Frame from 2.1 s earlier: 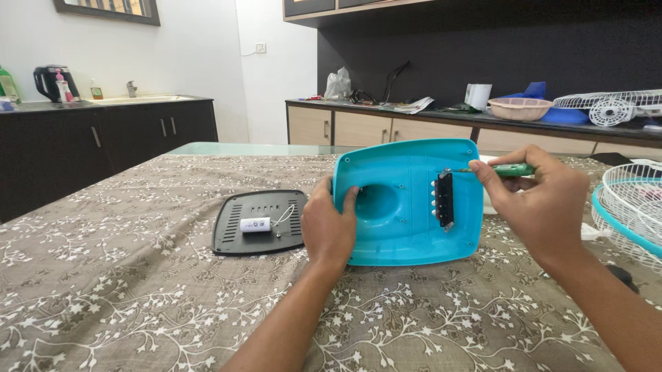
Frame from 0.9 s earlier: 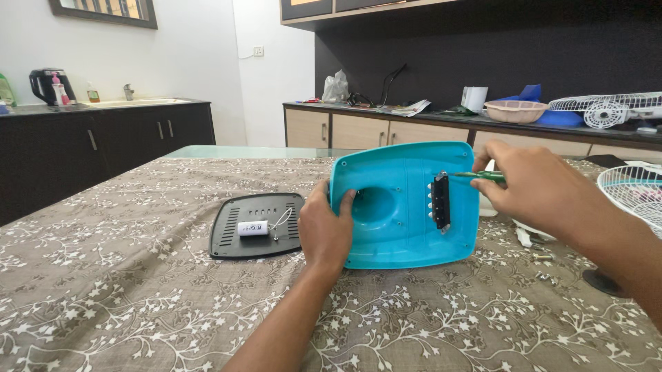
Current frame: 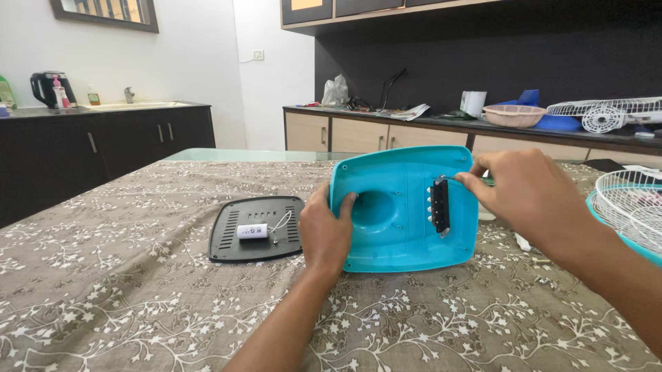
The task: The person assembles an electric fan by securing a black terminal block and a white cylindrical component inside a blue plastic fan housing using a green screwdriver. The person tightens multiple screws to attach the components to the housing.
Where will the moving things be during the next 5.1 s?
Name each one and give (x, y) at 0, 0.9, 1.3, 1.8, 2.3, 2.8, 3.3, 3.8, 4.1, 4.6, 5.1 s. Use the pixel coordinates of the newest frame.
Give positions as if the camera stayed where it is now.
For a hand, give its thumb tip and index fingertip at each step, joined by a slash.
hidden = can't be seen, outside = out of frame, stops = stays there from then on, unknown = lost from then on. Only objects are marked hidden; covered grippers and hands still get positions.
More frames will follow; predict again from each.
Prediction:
right hand: (459, 180)/(475, 178) (462, 187)/(477, 184) (463, 186)/(471, 177) (461, 188)/(467, 173) (466, 183)/(482, 184) (461, 185)/(478, 182) (463, 186)/(471, 173) (465, 183)/(485, 179) (465, 190)/(480, 175) (466, 187)/(486, 185) (460, 183)/(478, 183)

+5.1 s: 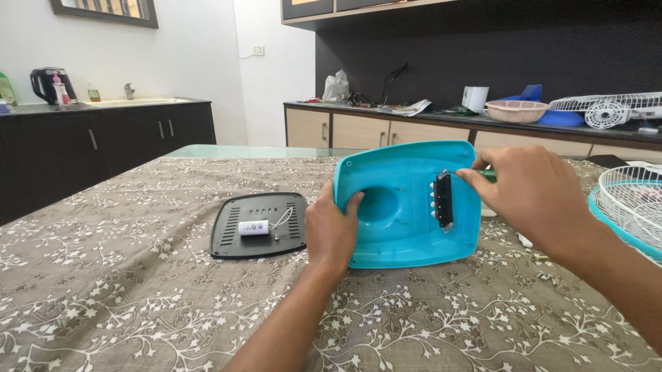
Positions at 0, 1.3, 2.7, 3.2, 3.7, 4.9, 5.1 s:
green screwdriver: (486, 175) (461, 187) (479, 178) (466, 176) (470, 195) (492, 215) (487, 224)
left hand: (361, 193)/(344, 187) (359, 193)/(344, 183) (358, 202)/(353, 188) (356, 202)/(352, 190) (364, 190)/(348, 188) (337, 161)/(330, 156) (366, 172)/(358, 168)
right hand: (463, 178)/(481, 178) (454, 179)/(469, 193) (467, 184)/(471, 179) (466, 174)/(473, 174) (466, 204)/(473, 202) (461, 214)/(475, 225) (450, 219)/(460, 224)

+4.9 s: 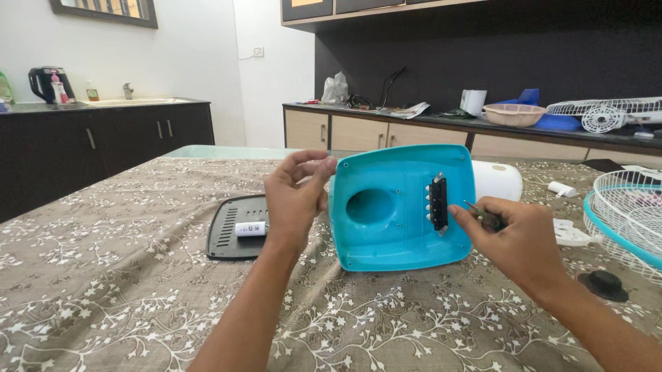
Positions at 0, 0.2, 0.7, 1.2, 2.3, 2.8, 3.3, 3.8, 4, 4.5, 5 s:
green screwdriver: (486, 217) (481, 226) (480, 240) (481, 234) (497, 212) (592, 191) (540, 196) (482, 225) (483, 229) (480, 231) (472, 230)
small silver screw: hidden hidden (429, 216) (432, 216) (454, 207) (473, 198) (493, 189) (442, 234) stops
left hand: (333, 164)/(326, 158) (361, 175)/(353, 170) (432, 219)/(417, 215) (427, 215)/(409, 214) (356, 199)/(338, 201) (358, 206)/(338, 203) (360, 209)/(341, 203) (358, 210)/(346, 207) (351, 207)/(342, 201) stops
right hand: (456, 216)/(470, 227) (445, 221)/(454, 226) (434, 233)/(435, 208) (442, 228)/(443, 217) (458, 211)/(461, 207) (553, 177)/(556, 177) (498, 193)/(502, 192) (445, 237)/(453, 233) (446, 240)/(454, 234) (446, 242)/(452, 235) (446, 237)/(449, 232)

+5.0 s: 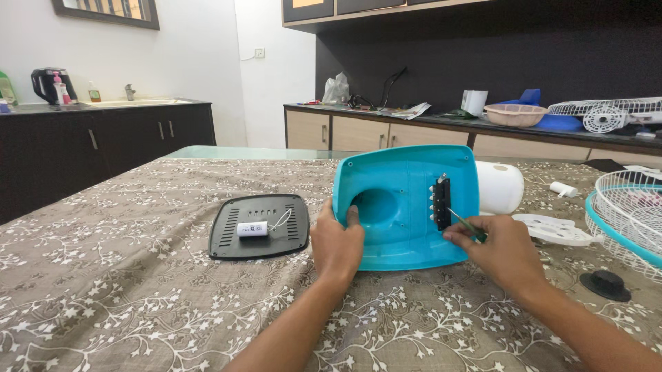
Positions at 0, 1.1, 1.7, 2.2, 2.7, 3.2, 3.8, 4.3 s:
green screwdriver: (475, 230) (465, 238) (479, 237) (496, 248) (492, 249) (493, 247) (486, 247) (490, 251)
right hand: (449, 238)/(451, 232) (444, 238)/(454, 238) (443, 245)/(471, 239) (485, 255)/(488, 240) (475, 255)/(481, 240) (477, 252)/(481, 238) (469, 250)/(470, 247) (471, 253)/(479, 247)

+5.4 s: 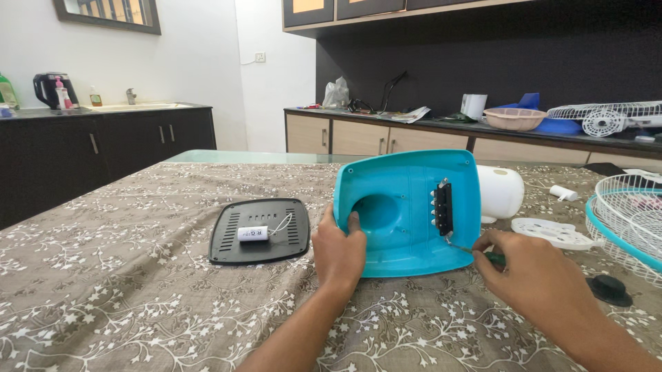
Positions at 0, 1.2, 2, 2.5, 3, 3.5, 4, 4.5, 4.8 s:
green screwdriver: (490, 256) (481, 229) (472, 240) (491, 247) (495, 243) (494, 257) (487, 263) stops
right hand: (473, 259)/(480, 250) (461, 248)/(462, 226) (449, 242)/(451, 238) (454, 240)/(453, 243) (457, 247)/(471, 246) (492, 267)/(485, 251) (477, 273)/(473, 253) stops

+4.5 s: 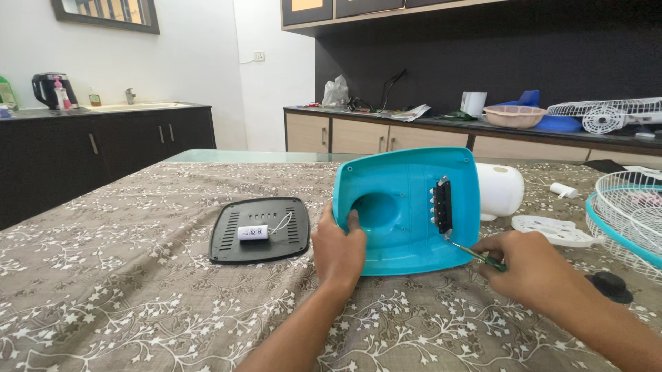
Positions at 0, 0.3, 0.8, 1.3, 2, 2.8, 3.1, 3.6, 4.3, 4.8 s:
right hand: (477, 270)/(475, 251) (473, 268)/(476, 250) (479, 260)/(485, 252) (467, 251)/(475, 239) (466, 250)/(481, 246) (465, 252)/(478, 247) (467, 251)/(482, 247) (466, 254)/(475, 247) (464, 245)/(480, 248) (463, 250)/(477, 246)

